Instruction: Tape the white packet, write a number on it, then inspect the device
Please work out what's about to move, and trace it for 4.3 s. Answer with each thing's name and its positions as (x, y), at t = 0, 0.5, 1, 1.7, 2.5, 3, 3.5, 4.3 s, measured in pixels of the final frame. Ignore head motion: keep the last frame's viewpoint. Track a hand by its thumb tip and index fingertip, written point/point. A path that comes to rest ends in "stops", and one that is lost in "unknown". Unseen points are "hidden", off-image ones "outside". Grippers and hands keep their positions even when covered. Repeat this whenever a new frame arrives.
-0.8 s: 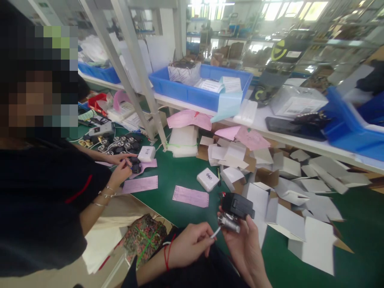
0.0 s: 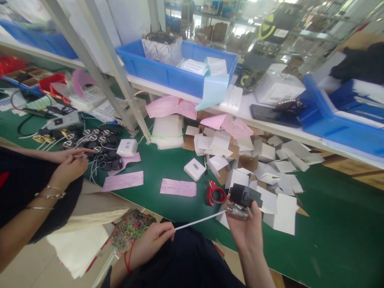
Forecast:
black motorized valve with white cable: (244, 199) (246, 198) (220, 195) (193, 215) (193, 199) (201, 195) (203, 191) (203, 190)
left hand: (175, 230)/(171, 243) (159, 235)/(142, 245) (158, 215)/(150, 224) (192, 228)/(189, 199) (187, 204)/(185, 185) (196, 211)/(195, 174) (208, 199)/(200, 173) (188, 178)/(189, 173)
right hand: (252, 199)/(240, 194) (253, 197)/(243, 192) (223, 196)/(220, 189) (184, 234)/(194, 199) (190, 217)/(193, 188) (203, 203)/(195, 189) unknown

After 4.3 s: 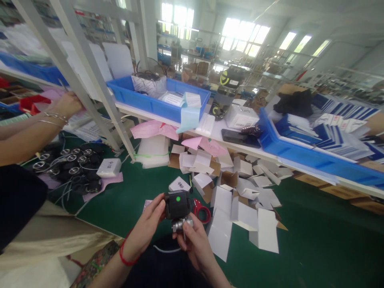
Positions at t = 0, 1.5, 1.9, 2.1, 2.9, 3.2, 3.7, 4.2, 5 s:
black motorized valve with white cable: (179, 210) (169, 208) (171, 206) (172, 204) (172, 205) (152, 191) (139, 183) (132, 178) (131, 178)
left hand: (163, 198)/(168, 193) (164, 198)/(168, 190) (165, 196)/(169, 192) (166, 195)/(168, 192) (168, 194)/(168, 190) (148, 184)/(149, 179) (132, 173)/(141, 172) (126, 169)/(133, 168) (124, 168)/(131, 167)
right hand: (185, 221)/(176, 220) (172, 234)/(174, 223) (171, 238)/(175, 222) (173, 236)/(175, 222) (187, 208)/(177, 217) (165, 217)/(168, 227) (137, 219)/(136, 227) (128, 210)/(126, 194) (124, 208)/(122, 192)

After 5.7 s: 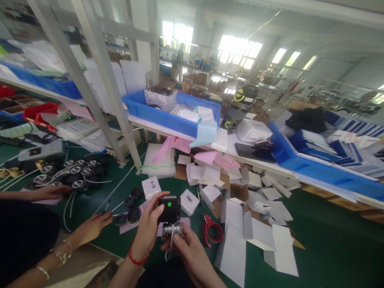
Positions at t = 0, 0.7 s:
black motorized valve with white cable: (170, 213) (195, 233)
right hand: (173, 235)/(168, 228) (195, 232)/(193, 217)

